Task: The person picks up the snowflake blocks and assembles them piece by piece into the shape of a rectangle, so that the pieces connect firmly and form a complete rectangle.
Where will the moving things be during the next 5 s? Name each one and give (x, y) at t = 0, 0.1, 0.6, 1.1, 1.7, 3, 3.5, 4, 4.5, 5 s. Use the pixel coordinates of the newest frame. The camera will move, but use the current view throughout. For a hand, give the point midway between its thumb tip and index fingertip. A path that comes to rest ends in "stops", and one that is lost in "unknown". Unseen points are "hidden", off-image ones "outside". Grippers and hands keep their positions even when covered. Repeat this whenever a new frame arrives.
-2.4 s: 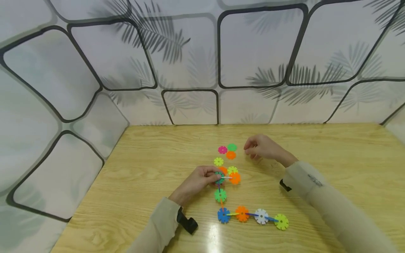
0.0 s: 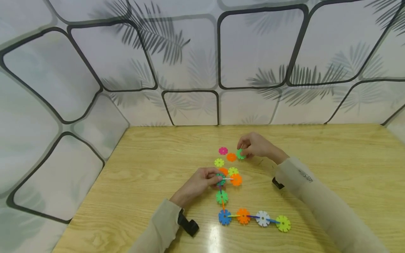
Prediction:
green snowflake block: (241, 154) (241, 155) (245, 162) (247, 171) (247, 177) stops
right hand: (239, 152) (240, 153) (243, 161) (244, 169) (248, 177) (247, 177) (247, 178) (247, 177) (246, 181) (242, 159)

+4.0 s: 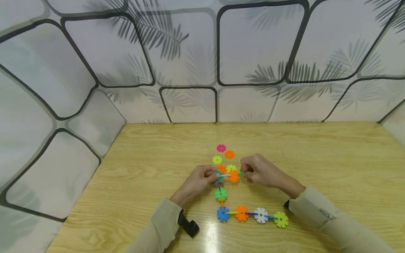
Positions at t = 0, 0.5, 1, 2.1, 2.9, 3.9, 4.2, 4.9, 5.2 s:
orange snowflake block: (230, 155) (230, 155) (230, 155) (230, 155) (230, 154) (243, 161) (247, 165) (255, 172) (254, 174)
right hand: (245, 175) (244, 178) (240, 156) (233, 150) (229, 154) (242, 160) (245, 163) (254, 170) (253, 172)

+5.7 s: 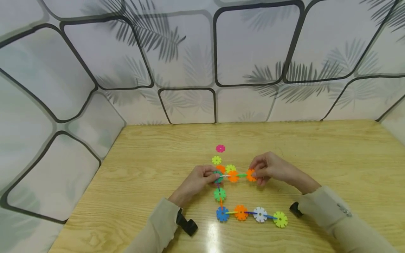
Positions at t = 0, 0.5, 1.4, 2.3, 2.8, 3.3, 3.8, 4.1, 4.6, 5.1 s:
pink snowflake block: (220, 148) (220, 148) (220, 148) (220, 148) (220, 148) (220, 148) (219, 149) (225, 149) (242, 151) (250, 156)
right hand: (251, 173) (250, 174) (250, 177) (237, 150) (227, 146) (221, 145) (220, 149) (226, 147) (240, 151) (249, 155)

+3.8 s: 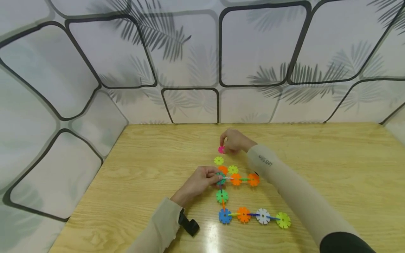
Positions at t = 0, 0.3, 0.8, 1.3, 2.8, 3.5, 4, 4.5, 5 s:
pink snowflake block: (222, 150) (228, 149) (245, 152) (253, 157) (266, 176) (264, 177) (261, 176) stops
right hand: (223, 149) (228, 148) (243, 151) (252, 156) (267, 177) (268, 179) (264, 178) stops

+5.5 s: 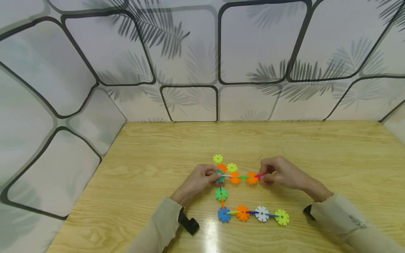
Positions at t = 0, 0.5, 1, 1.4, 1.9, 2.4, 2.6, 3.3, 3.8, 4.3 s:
multicolored snowflake block assembly: (221, 193) (222, 196) (220, 200) (219, 201) (217, 203) (217, 202) (217, 199) (218, 197) stops
green snowflake block: (244, 177) (243, 179) (240, 181) (238, 181) (238, 183) (237, 182) (238, 180) (239, 178) stops
orange snowflake block: (252, 178) (251, 179) (248, 182) (246, 181) (246, 183) (246, 181) (246, 180) stops
yellow snowflake block: (232, 167) (232, 167) (232, 167) (232, 167) (232, 167) (236, 165) (244, 160) (268, 168) (268, 173) (266, 174)
left hand: (222, 176) (222, 177) (219, 181) (217, 182) (216, 182) (217, 182) (217, 181) stops
right hand: (262, 178) (268, 184) (273, 220) (268, 188) (238, 163) (238, 164) (244, 160) (265, 165) (265, 170) (264, 172)

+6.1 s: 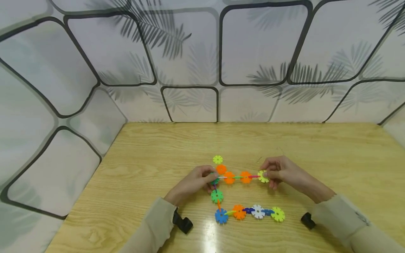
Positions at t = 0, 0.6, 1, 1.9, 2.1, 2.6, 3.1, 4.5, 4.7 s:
multicolored snowflake block assembly: (217, 196) (216, 195) (216, 196) (214, 199) (214, 199) (216, 200) (218, 205) (244, 234) (244, 234)
green snowflake block: (237, 177) (237, 177) (238, 177) (236, 179) (236, 178) (237, 177) (235, 179) (226, 201) (226, 201)
orange snowflake block: (246, 177) (246, 177) (246, 177) (244, 178) (244, 178) (245, 177) (243, 176) (226, 192) (226, 192)
pink snowflake block: (254, 176) (254, 176) (255, 175) (252, 177) (252, 177) (253, 175) (250, 173) (226, 184) (226, 184)
yellow snowflake block: (263, 176) (263, 176) (264, 175) (260, 177) (260, 176) (260, 173) (257, 170) (226, 176) (226, 176)
left hand: (218, 177) (226, 178) (228, 177) (235, 179) (235, 179) (235, 178) (228, 176) (220, 197) (213, 184)
right hand: (261, 174) (261, 174) (261, 173) (258, 174) (257, 173) (271, 202) (271, 209) (263, 172) (257, 162)

